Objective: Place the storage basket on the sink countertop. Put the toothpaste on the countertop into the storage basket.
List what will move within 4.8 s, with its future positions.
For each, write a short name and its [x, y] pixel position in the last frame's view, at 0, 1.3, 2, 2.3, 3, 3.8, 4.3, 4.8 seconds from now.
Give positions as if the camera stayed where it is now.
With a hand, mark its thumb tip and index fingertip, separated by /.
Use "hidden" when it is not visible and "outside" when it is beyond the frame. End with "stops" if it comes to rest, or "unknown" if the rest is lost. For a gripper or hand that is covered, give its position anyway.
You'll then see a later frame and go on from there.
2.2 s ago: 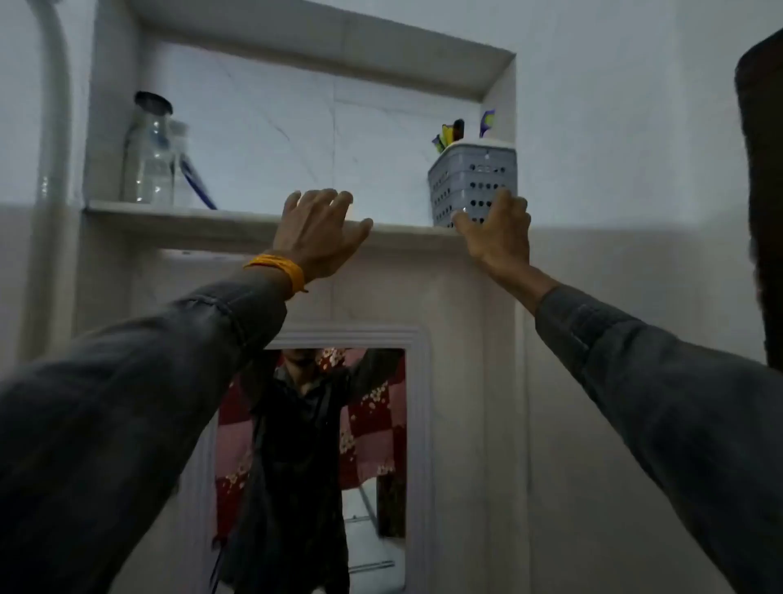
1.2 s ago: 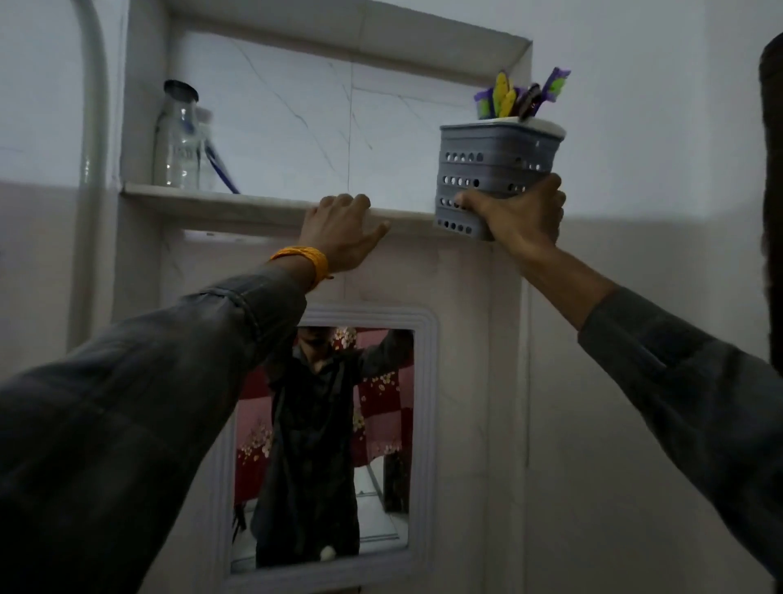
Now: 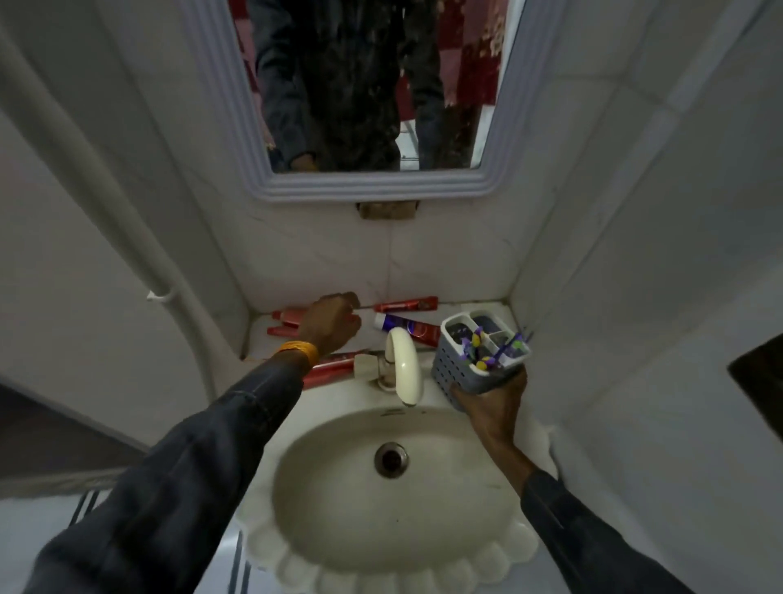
red and purple toothpaste tube: [410, 328] [443, 261] [451, 323] [457, 321] [451, 333] stops
slim red toothpaste tube: [329, 376] [329, 376] [329, 376] [329, 376] [329, 376] [350, 369] [397, 279] [444, 330]
left hand: [357, 318]/[356, 306] [459, 286]/[451, 262] [450, 313]/[444, 312] [453, 303]/[448, 310] [392, 308]/[387, 308] [339, 378]/[348, 358] [385, 262]/[380, 262] [442, 322]/[438, 318]
right hand: [443, 394]/[498, 360] [432, 377]/[493, 367] [429, 375]/[496, 365] [437, 367]/[497, 362] [431, 372]/[494, 368] stops

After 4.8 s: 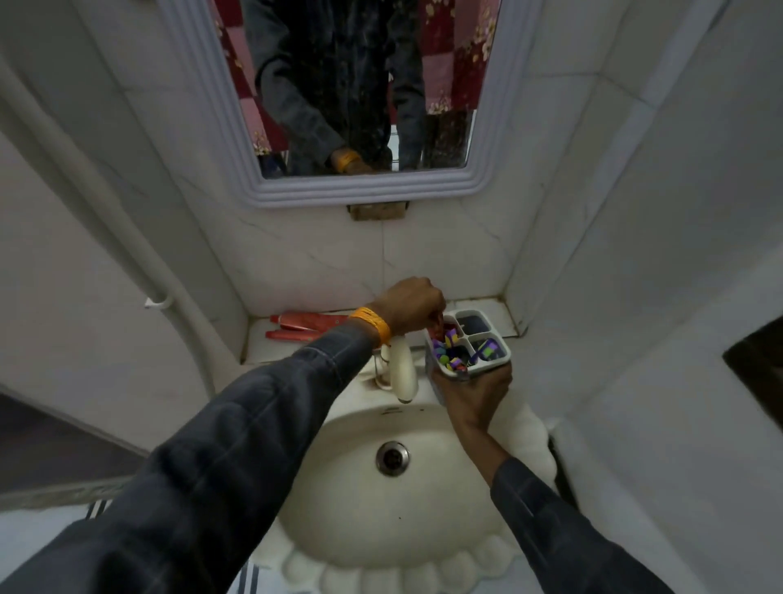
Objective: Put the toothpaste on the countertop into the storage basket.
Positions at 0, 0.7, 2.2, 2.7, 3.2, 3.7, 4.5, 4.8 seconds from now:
wide red toothpaste tube: [308, 321] [321, 319] [364, 242] [473, 298] [480, 313] [472, 304] [459, 315] [455, 316]
left hand: [436, 319]/[431, 315] [309, 325]/[307, 317] [383, 266]/[378, 258] [467, 304]/[467, 292] [467, 310]/[465, 313] [462, 300]/[455, 311] [331, 337]/[320, 333] [344, 369]/[337, 360]
right hand: [423, 369]/[489, 362] [428, 360]/[488, 354] [426, 366]/[481, 351] [426, 372]/[485, 357] [429, 367]/[487, 352] [425, 373]/[485, 354] [428, 365]/[476, 343] [425, 373]/[476, 347]

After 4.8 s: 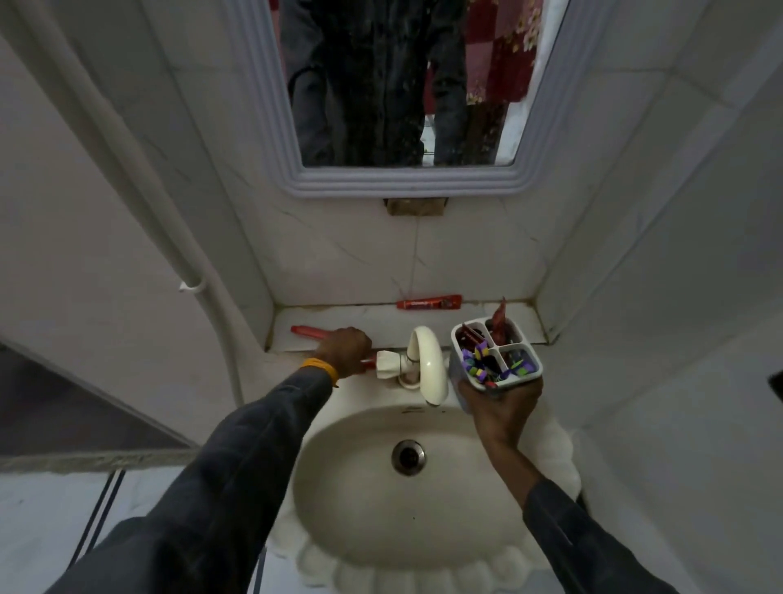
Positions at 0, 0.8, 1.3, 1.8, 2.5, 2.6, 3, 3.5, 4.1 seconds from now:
slim red toothpaste tube: [367, 363] [471, 273] [509, 339] hidden hidden hidden hidden hidden hidden
slim red toothpaste tube: [313, 332] [313, 332] [313, 332] [335, 337] [486, 296] [507, 321] [524, 362] stops
small red printed toothpaste tube: [431, 303] [431, 303] [431, 303] [431, 303] [431, 303] [431, 303] [431, 303] [442, 304] [470, 277]
left hand: [368, 365]/[361, 355] [476, 276]/[471, 261] [505, 311]/[505, 306] [329, 338]/[329, 323] [505, 314]/[497, 297] [518, 339]/[512, 318] [506, 317]/[499, 311] [421, 314]/[419, 307] [485, 303]/[475, 291]

